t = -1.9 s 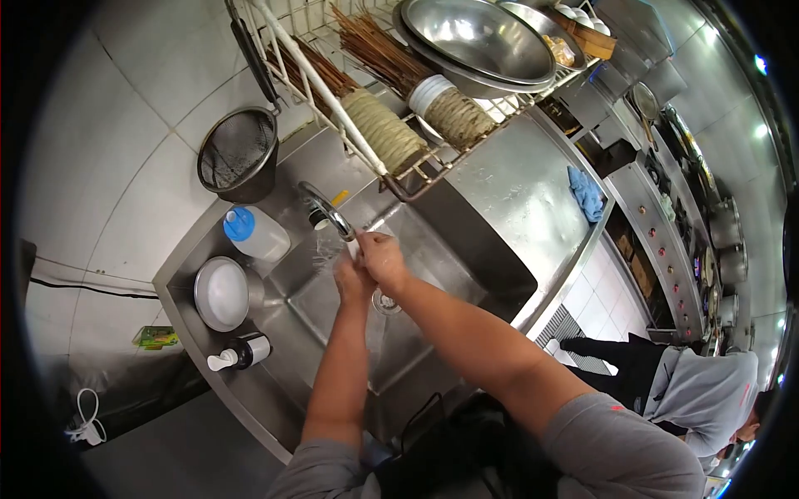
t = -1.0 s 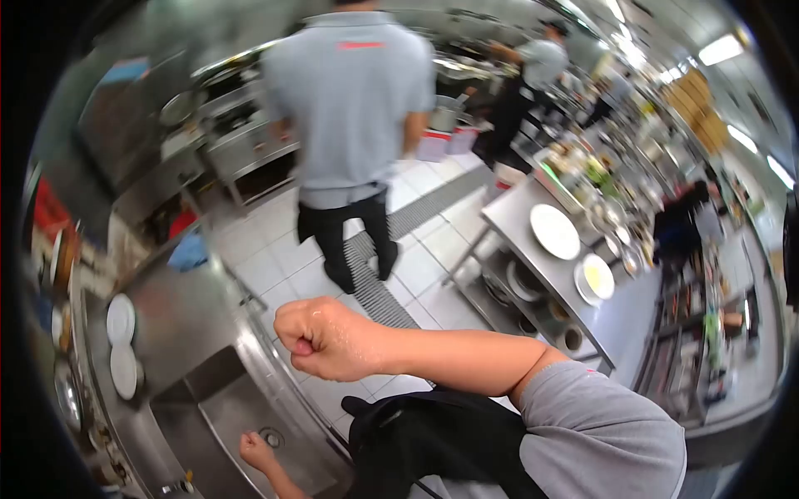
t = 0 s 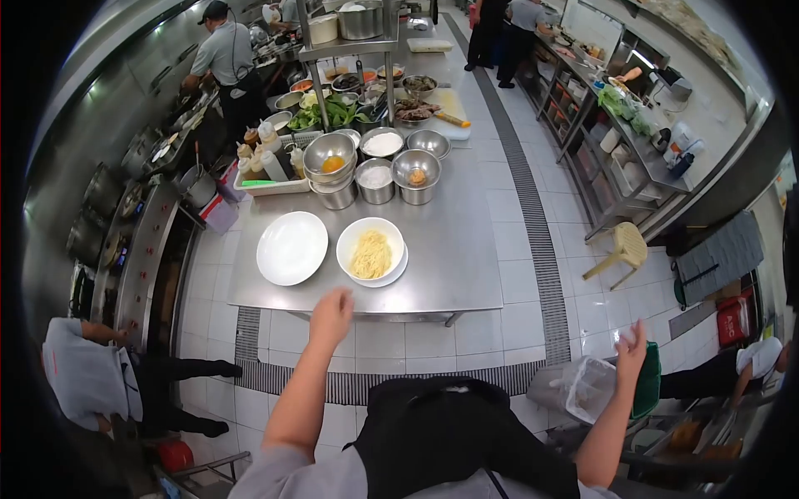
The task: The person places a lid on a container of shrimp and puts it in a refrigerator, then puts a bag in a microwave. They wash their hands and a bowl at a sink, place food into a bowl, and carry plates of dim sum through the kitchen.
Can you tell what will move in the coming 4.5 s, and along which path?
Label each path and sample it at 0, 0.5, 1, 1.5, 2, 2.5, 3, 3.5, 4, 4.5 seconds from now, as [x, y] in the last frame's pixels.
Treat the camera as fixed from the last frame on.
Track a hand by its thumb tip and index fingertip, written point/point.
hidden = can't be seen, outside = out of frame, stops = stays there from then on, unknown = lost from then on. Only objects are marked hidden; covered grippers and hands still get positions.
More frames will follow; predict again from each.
small steel bowl: [427, 145] [427, 145] [427, 145] [426, 143] [429, 141] [424, 127] [462, 128] [471, 224] [455, 236] [455, 236]
orange piece of food: [417, 177] [417, 177] [417, 177] [417, 177] [417, 177] [417, 177] [417, 177] [417, 177] [418, 179] [423, 218]
left hand: [348, 298]/[347, 294] [368, 233]/[365, 227] [448, 167]/[443, 173] [457, 143]/[448, 142] [456, 133]/[449, 137] [441, 116]/[439, 120] [477, 117]/[477, 121] [490, 203]/[485, 203] [488, 199]/[471, 203] [558, 321]/[555, 338]
right hand: [626, 339]/[635, 322] [630, 341]/[631, 334] [607, 198]/[605, 192] [599, 218]/[597, 220] [552, 142]/[550, 144] [504, 120]/[501, 122] [459, 84]/[459, 87] [422, 147]/[407, 148] [425, 167]/[413, 169] [436, 210]/[419, 213]

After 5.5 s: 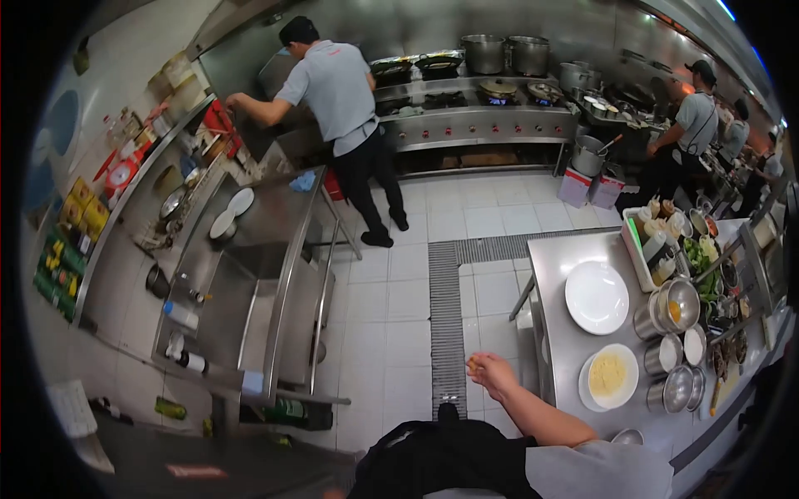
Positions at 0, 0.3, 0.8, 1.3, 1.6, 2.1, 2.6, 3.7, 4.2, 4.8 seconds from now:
orange piece of food: [472, 364] [434, 280] [486, 213] [534, 151] [530, 127] [533, 111] [514, 77] hidden hidden hidden
left hand: [343, 479]/[341, 479] [342, 408]/[343, 413] [342, 214]/[339, 211] [444, 162]/[442, 161] [467, 111]/[465, 110] [501, 76]/[500, 75] [495, 68]/[494, 68] [519, 81]/[520, 75] [552, 158]/[563, 159] [581, 301]/[586, 314]
right hand: [477, 355]/[474, 353] [436, 272]/[436, 269] [485, 199]/[486, 201] [534, 138]/[534, 140] [530, 116]/[532, 119] [532, 101]/[534, 104] [516, 70]/[519, 76] [509, 199]/[509, 209] [471, 252]/[468, 259] [395, 267]/[392, 266]

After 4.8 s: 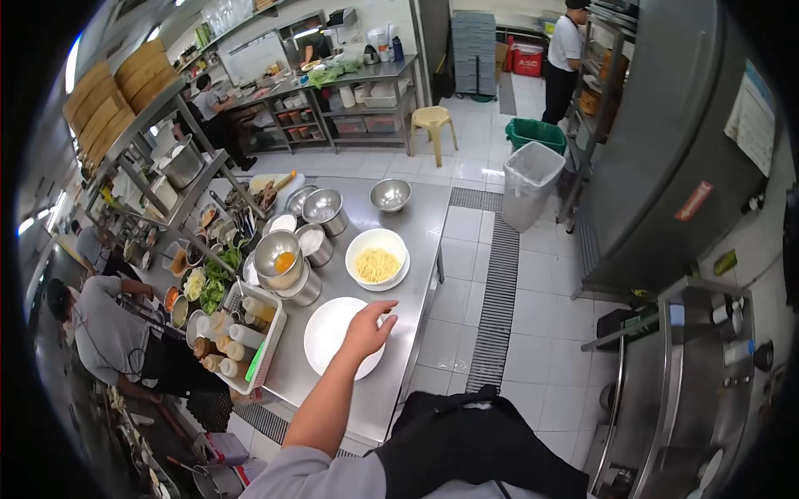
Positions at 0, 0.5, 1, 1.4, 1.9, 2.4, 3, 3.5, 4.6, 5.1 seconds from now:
steel mixing bowl: [322, 206] [323, 204] [326, 203] [397, 180] [440, 256] [563, 352] [700, 399] [710, 393] [701, 417] [531, 396]
yellow faucet handle: hidden hidden hidden hidden hidden [748, 336] [730, 382] [724, 389] stops
left hand: [394, 316]/[394, 302] [327, 209]/[331, 219] [326, 208]/[330, 212] [388, 189]/[393, 201] [463, 263]/[469, 266] [690, 354]/[686, 359] [731, 381]/[727, 385] [733, 377]/[727, 391] [702, 384]/[705, 390] [651, 382]/[650, 379]
right hand: [530, 469]/[533, 470] [582, 318]/[581, 319] [532, 243]/[533, 244] [429, 158]/[422, 162] [441, 237]/[427, 253] [562, 331]/[557, 350] [701, 400]/[698, 408] [710, 399]/[706, 404] [693, 425]/[705, 429] [531, 374]/[515, 386]

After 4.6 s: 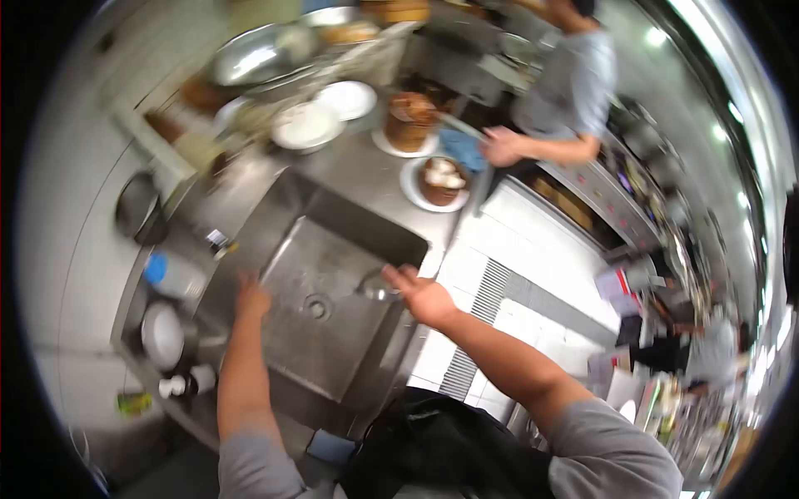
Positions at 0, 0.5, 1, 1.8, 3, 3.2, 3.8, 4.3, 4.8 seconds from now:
steel mixing bowl: [380, 287] [581, 414] outside hidden hidden hidden hidden hidden hidden
plate with single steamer of dumplings: [438, 181] [438, 181] [438, 181] [438, 181] [446, 182] [446, 178] [482, 190] [548, 227] [561, 228]
left hand: [270, 292]/[260, 272] [369, 363]/[359, 362] [426, 355]/[408, 351] [402, 354]/[385, 351] [412, 197]/[406, 190] [410, 198]/[405, 190] [432, 209]/[432, 205] [456, 216]/[455, 215] [474, 202]/[472, 199]
right hand: [412, 292]/[390, 264] [588, 431]/[597, 423] outside [658, 434]/[659, 431] [463, 213]/[459, 214] [456, 206]/[451, 203] [482, 223]/[467, 219] [542, 261]/[529, 251] [549, 261]/[538, 250]

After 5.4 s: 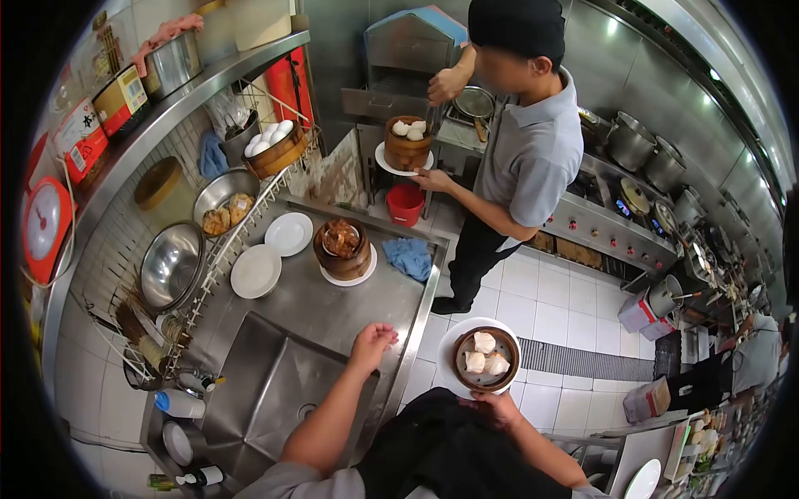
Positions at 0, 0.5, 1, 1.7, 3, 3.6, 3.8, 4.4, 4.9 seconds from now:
plate with single steamer of dumplings: [483, 357] [512, 325] [467, 246] [409, 305] [439, 303] [431, 317] [446, 323] [620, 413] outside
plate with stacked steamers of dumplings: [406, 145] [404, 216] [376, 270] [407, 384] [452, 391] [455, 404] [464, 409] [544, 456] [550, 498]
plate with steamers of braised chicken feet: [343, 249] [343, 249] [343, 249] [343, 249] [328, 269] [300, 319] [300, 319] [363, 348] [508, 404]
left hand: [390, 329]/[390, 325] [371, 224]/[365, 221] [341, 272]/[343, 259] [348, 361]/[340, 343] [318, 298]/[313, 298] [300, 348]/[298, 342] [301, 350]/[298, 341] [346, 375]/[339, 361] [463, 413]/[467, 400]
right hand: [476, 394]/[471, 376] [491, 360]/[491, 339] [450, 282]/[451, 264] [408, 339]/[404, 333] [447, 338]/[428, 346] [450, 350]/[431, 364] [463, 352]/[443, 365] [595, 428]/[585, 424] outside/[586, 498]

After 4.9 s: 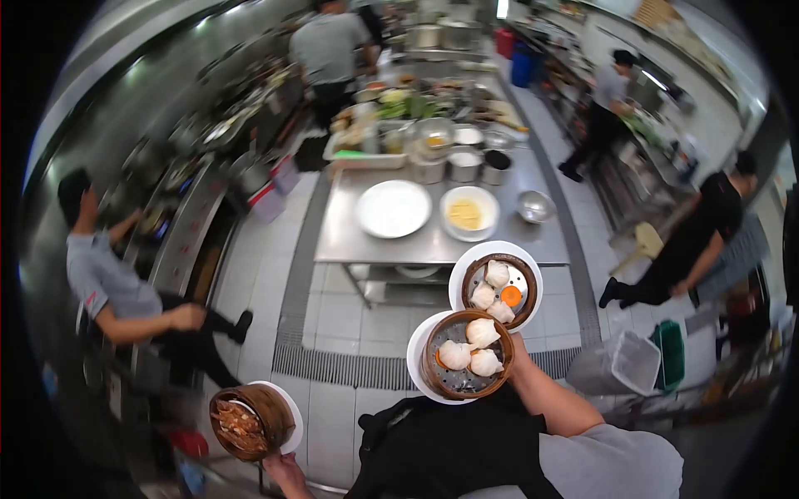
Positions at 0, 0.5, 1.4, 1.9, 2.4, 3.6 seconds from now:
plate with single steamer of dumplings: [498, 288] [565, 336] [640, 304] [671, 218] [671, 209] [656, 163]
plate with stacked steamers of dumplings: [462, 356] [516, 359] [609, 302] [652, 217] [653, 205] [641, 154]
plate with steamers of braised chicken feet: [255, 420] [335, 314] [543, 217] [585, 173] [609, 153] [623, 122]
left hand: [262, 461]/[252, 452] [337, 342]/[334, 329] [538, 220]/[533, 216] [577, 176]/[578, 176] [604, 155]/[604, 154] [628, 134]/[627, 141]
right hand: [458, 335]/[451, 324] [557, 351]/[547, 340] [630, 307]/[626, 301] [670, 224]/[667, 218] [665, 211]/[662, 205] [652, 162]/[649, 159]

